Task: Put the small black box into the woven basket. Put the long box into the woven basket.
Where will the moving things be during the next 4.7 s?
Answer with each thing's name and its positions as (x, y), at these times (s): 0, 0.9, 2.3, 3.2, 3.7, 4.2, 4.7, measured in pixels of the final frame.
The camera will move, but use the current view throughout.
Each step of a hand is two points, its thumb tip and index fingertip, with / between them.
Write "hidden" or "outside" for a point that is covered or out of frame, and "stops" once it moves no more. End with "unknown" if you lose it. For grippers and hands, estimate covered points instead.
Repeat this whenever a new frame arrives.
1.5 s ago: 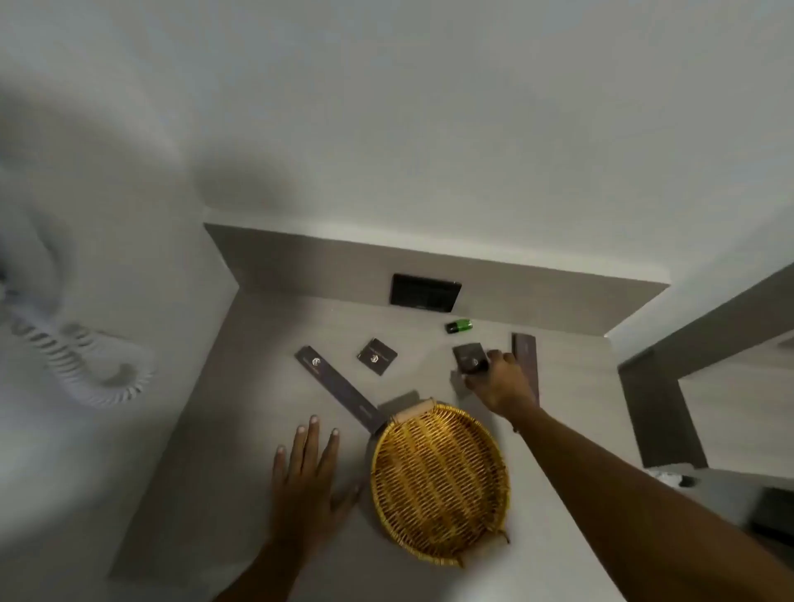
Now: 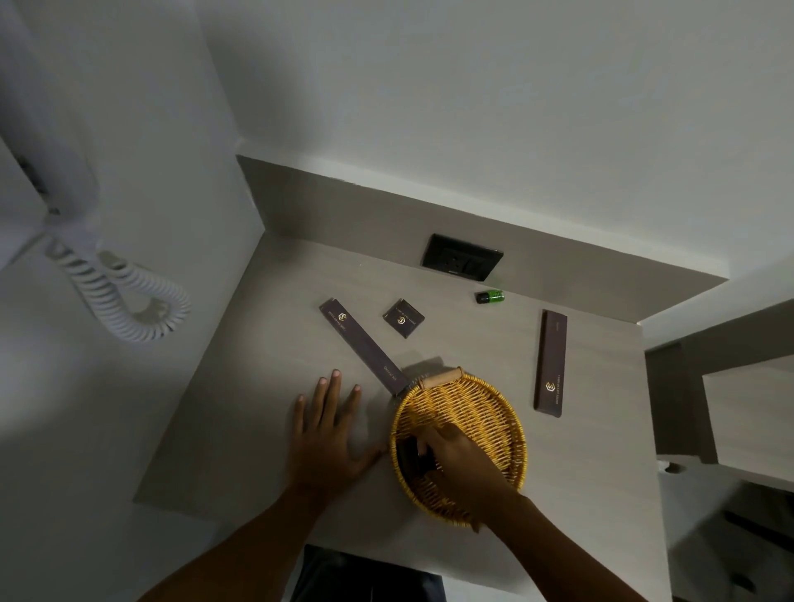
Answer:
small black box: (403, 318) (401, 308) (450, 449) stops
wide long dark brown box: (551, 362) (551, 362) (552, 362) (497, 476) (482, 479) (488, 469) (488, 469)
narrow long dark brown box: (365, 348) (365, 348) (365, 348) (365, 348) (365, 348) (361, 342) (492, 308)
right hand: (426, 465)/(420, 446) (383, 316)/(416, 288) (557, 414)/(571, 398) (557, 479)/(527, 444) (537, 482)/(520, 448) (370, 377)/(386, 350) (531, 332)/(522, 296)

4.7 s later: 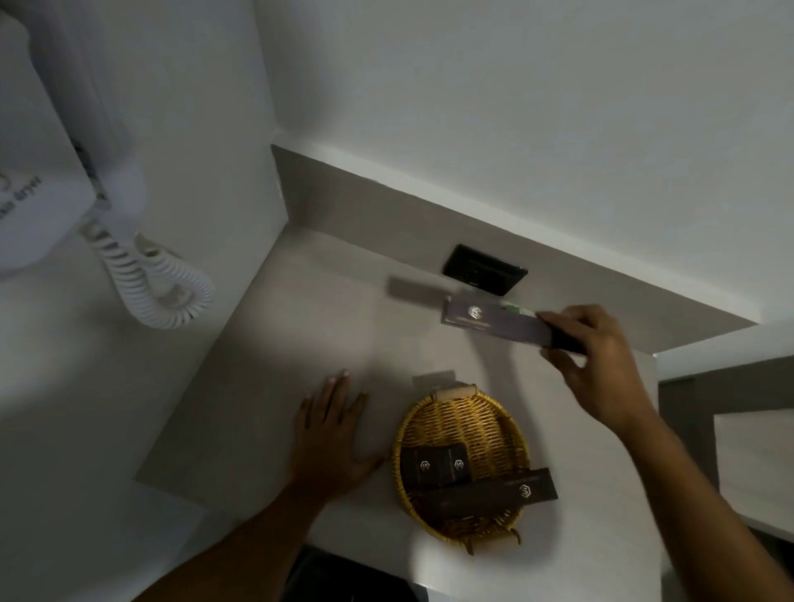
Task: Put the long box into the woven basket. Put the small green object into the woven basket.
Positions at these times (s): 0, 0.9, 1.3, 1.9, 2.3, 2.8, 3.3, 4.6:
narrow long dark brown box: (511, 325) (461, 417) (469, 410) (467, 416) stops
small green bottle with black cap: (512, 308) (512, 308) (512, 308) (558, 345) (507, 450) (504, 446) hidden (484, 419)
left hand: (385, 453)/(362, 396) (385, 450)/(360, 392) (385, 449)/(361, 393) (383, 447)/(359, 392) (379, 450)/(360, 390) (380, 449)/(359, 390) (383, 449)/(358, 389) (410, 411)/(403, 406)
right hand: (549, 355)/(545, 317) (505, 409)/(486, 388) (497, 391)/(499, 357) (536, 360)/(549, 346) (494, 457)/(503, 440) (491, 448)/(504, 433) (491, 452)/(518, 427) (537, 482)/(531, 483)

